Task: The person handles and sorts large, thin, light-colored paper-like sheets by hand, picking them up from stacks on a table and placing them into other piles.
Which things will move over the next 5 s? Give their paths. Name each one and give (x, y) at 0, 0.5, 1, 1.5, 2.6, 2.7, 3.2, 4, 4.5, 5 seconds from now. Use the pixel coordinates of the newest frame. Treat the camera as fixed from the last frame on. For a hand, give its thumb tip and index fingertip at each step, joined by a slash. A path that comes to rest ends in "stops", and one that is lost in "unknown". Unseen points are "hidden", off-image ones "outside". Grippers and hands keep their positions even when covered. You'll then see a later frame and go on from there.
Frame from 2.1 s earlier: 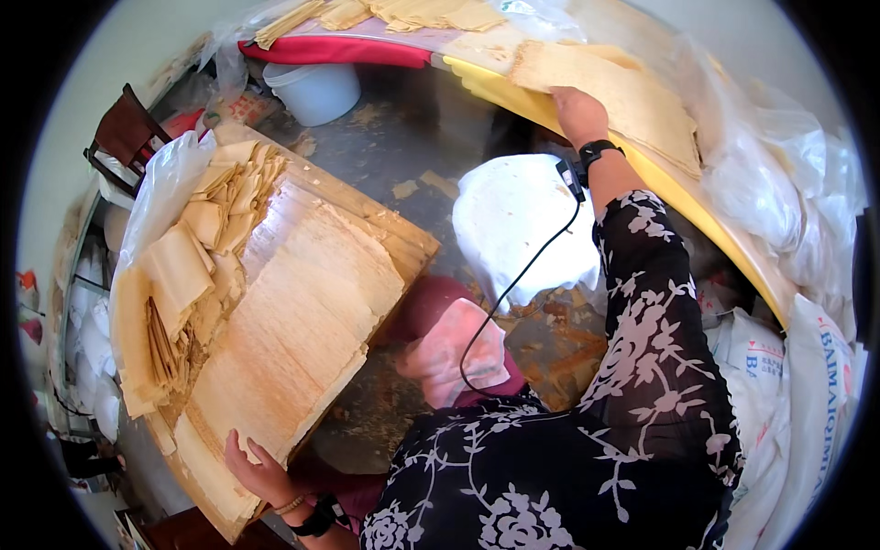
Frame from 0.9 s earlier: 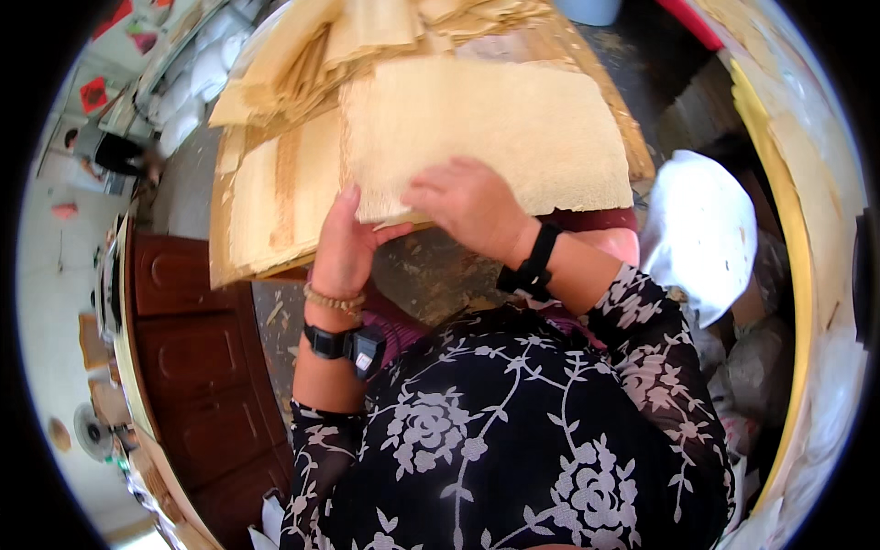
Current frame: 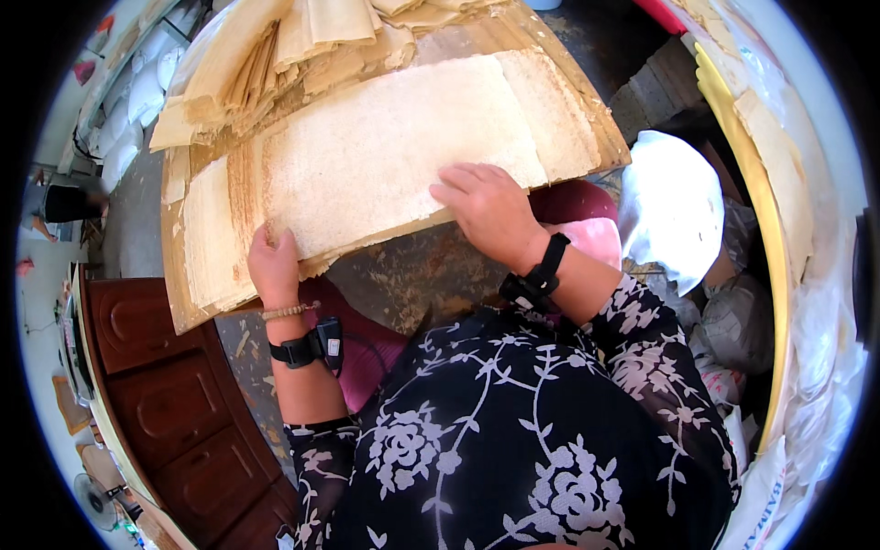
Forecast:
thin cream sheet: (396, 154) (388, 157) (359, 154) (396, 138) (360, 138) (366, 133) (357, 130) stops
left hand: (284, 229)/(272, 221) (256, 237)/(237, 233) (274, 227)/(258, 220) (275, 211)/(260, 206) (278, 206)/(265, 207) (281, 203)/(266, 203) (350, 174)/(322, 150) (350, 171)/(323, 148) (310, 163)/(297, 151) (227, 213)/(229, 227)
right hand: (454, 201)/(439, 186) (423, 200)/(413, 194) (445, 189)/(427, 180) (459, 172)/(443, 163) (369, 174)/(360, 140) (372, 171)/(364, 137) (373, 164)/(363, 129) (377, 159)/(367, 125) (379, 158)/(370, 125) (357, 160)/(348, 130)

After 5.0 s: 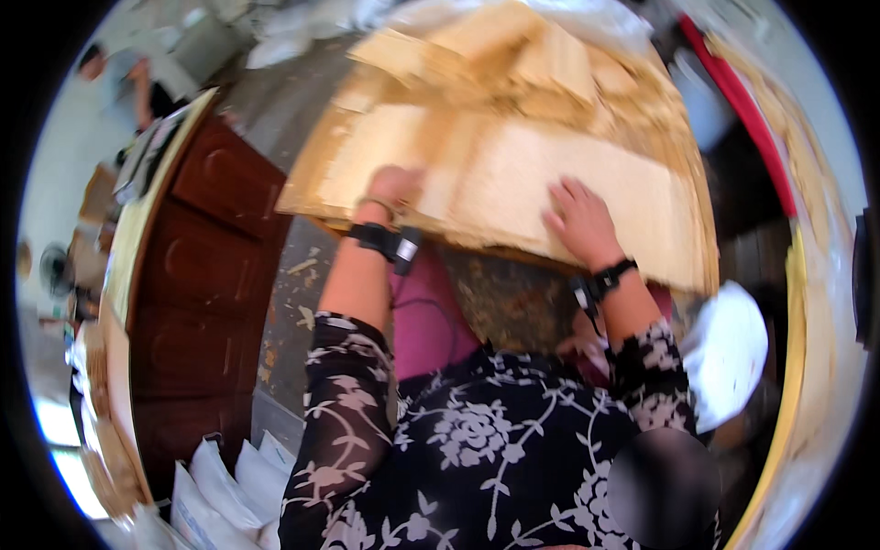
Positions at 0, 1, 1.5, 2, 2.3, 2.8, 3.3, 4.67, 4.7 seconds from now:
thin cream sheet: (557, 186) (554, 176) (553, 204) (551, 204) (524, 203) (512, 171) (497, 193) (479, 198) (477, 198)
left hand: (423, 177)/(414, 188) (581, 213)/(570, 210) (540, 208)/(536, 178) (507, 199)/(499, 190) (455, 166)/(456, 129) (482, 223)/(479, 229) (463, 217)/(447, 210) (432, 208)/(411, 211) (432, 208)/(411, 211)
right hand: (550, 213)/(555, 189) (603, 167)/(573, 164) (613, 196)/(621, 180) (590, 228)/(593, 212) (596, 310)/(583, 320) (567, 247)/(556, 224) (517, 213)/(515, 185) (517, 189)/(523, 167) (504, 196)/(506, 169)

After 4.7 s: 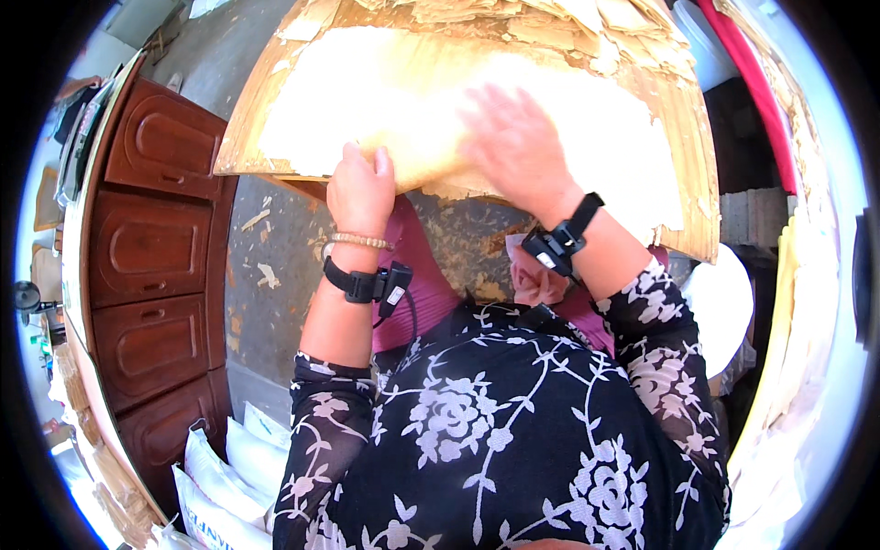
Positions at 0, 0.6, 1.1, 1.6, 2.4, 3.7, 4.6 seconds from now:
thin cream sheet: (437, 131) (444, 133) (450, 125) outside outside outside hidden
long ragged-edged cream sheet: (605, 151) (605, 151) (605, 151) (605, 151) (605, 151) (605, 151) (560, 127)
left hand: (382, 147)/(356, 152) (423, 150)/(380, 106) (421, 158)/(428, 128) outside outside outside (596, 195)/(596, 184)
right hand: (472, 128)/(474, 94) (446, 148)/(437, 116) (552, 117)/(555, 85) (645, 161)/(655, 141) (642, 161)/(653, 141) (640, 158)/(651, 139) (659, 149)/(657, 139)

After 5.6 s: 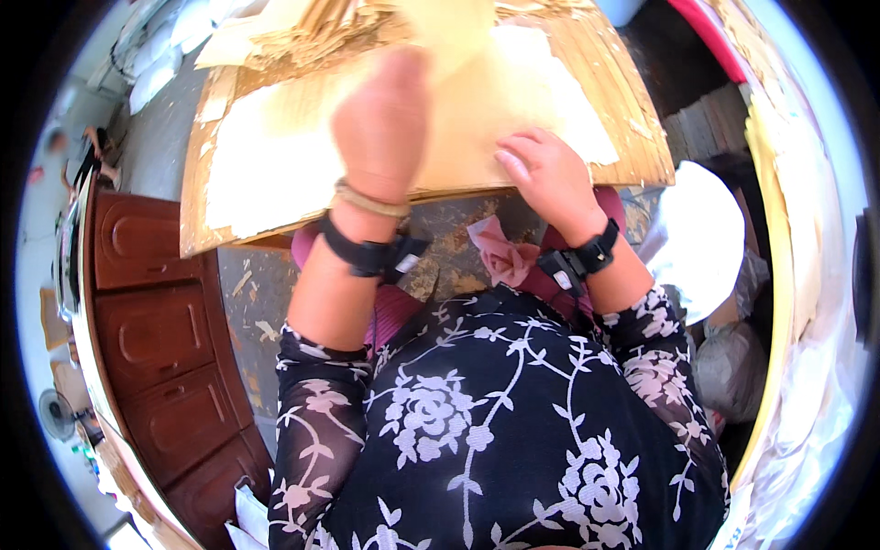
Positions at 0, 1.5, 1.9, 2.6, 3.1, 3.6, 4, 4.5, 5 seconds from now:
long ragged-edged cream sheet: (419, 89) (369, 106) (360, 100) (360, 90) (418, 111) (436, 130) (414, 125) (442, 114) (442, 114)
folded stack of cream sheets: hidden hidden hidden hidden hidden hidden (809, 244) (809, 239) (832, 226)
left hand: (416, 70)/(417, 73) (505, 112)/(486, 81) (468, 136)/(454, 100) (443, 123)/(432, 98) (302, 152)/(297, 133) (255, 231)/(260, 215) (214, 187)/(192, 175) (338, 147)/(338, 121) (394, 146)/(402, 125)
right hand: (503, 156)/(508, 144) (441, 6)/(426, 16) outside outside (592, 116)/(584, 113) (592, 134)/(571, 140) (766, 198)/(771, 193) (786, 207)/(786, 203) (820, 239)/(810, 240)

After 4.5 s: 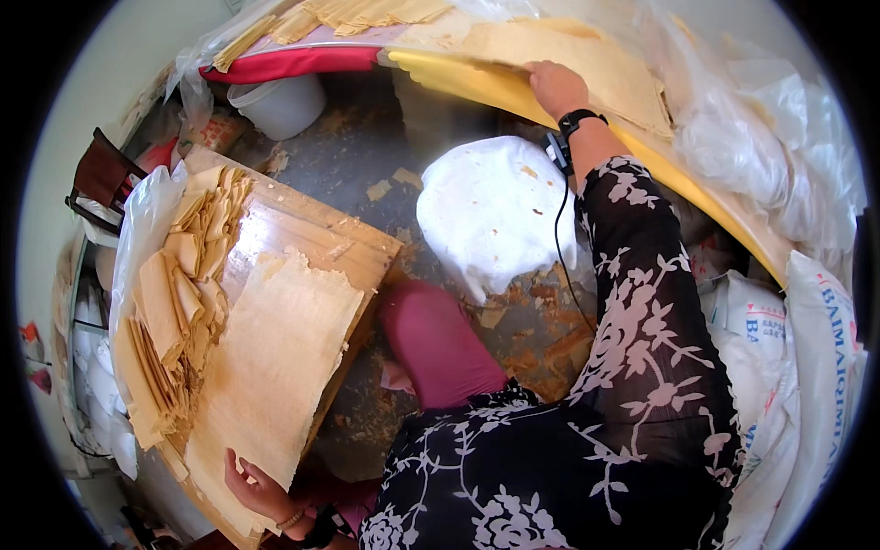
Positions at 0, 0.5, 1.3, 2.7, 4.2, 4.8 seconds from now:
folded stack of cream sheets: (577, 66) (578, 20) (564, 63) (501, 53) (304, 322) (415, 237)
left hand: (240, 462)/(225, 451) (257, 439)/(247, 426) (270, 434)/(266, 423) (295, 410)/(293, 399) (291, 359)/(294, 340) (355, 333)/(369, 322)
right hand: (534, 76)/(533, 71) (587, 45)/(586, 59) (574, 84)/(577, 83) (564, 59)/(554, 37) (391, 273)/(366, 266) (506, 158)/(478, 143)

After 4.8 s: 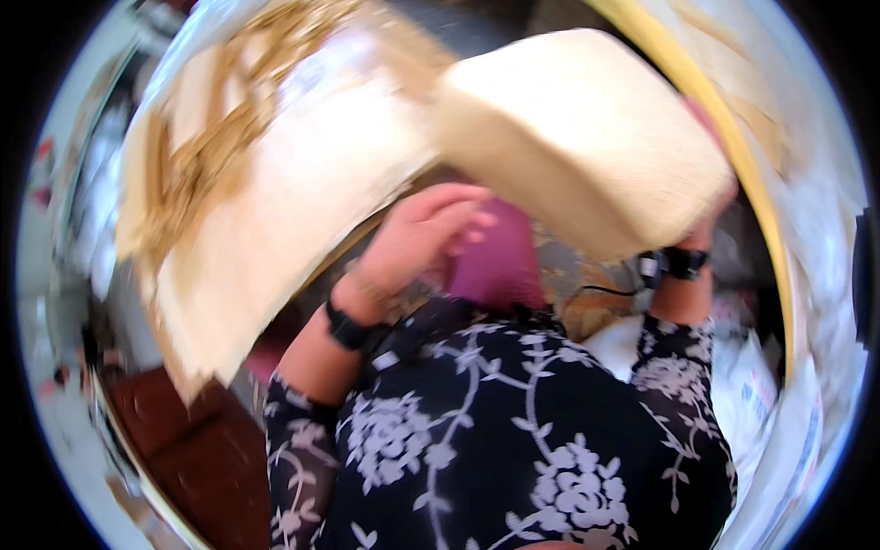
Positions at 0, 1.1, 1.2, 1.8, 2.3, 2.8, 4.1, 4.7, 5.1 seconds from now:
folded stack of cream sheets: (584, 137) (440, 172) (370, 199) (274, 231) (277, 236) (294, 219) (280, 219) (225, 269) (187, 341)
left hand: (469, 204)/(485, 198) (319, 229)/(366, 177) (274, 245)/(296, 193) (206, 292)/(197, 286) (343, 254)/(314, 224) (342, 250)/(325, 228) (338, 221)/(320, 198) (104, 335)/(102, 317) unknown
right hand: (713, 139)/(692, 103) outside (589, 15)/outside (387, 213)/(356, 214) (407, 220)/(383, 172) (387, 217)/(393, 193) (361, 206)/(366, 188) (424, 153)/(429, 144) (465, 112)/(471, 105)

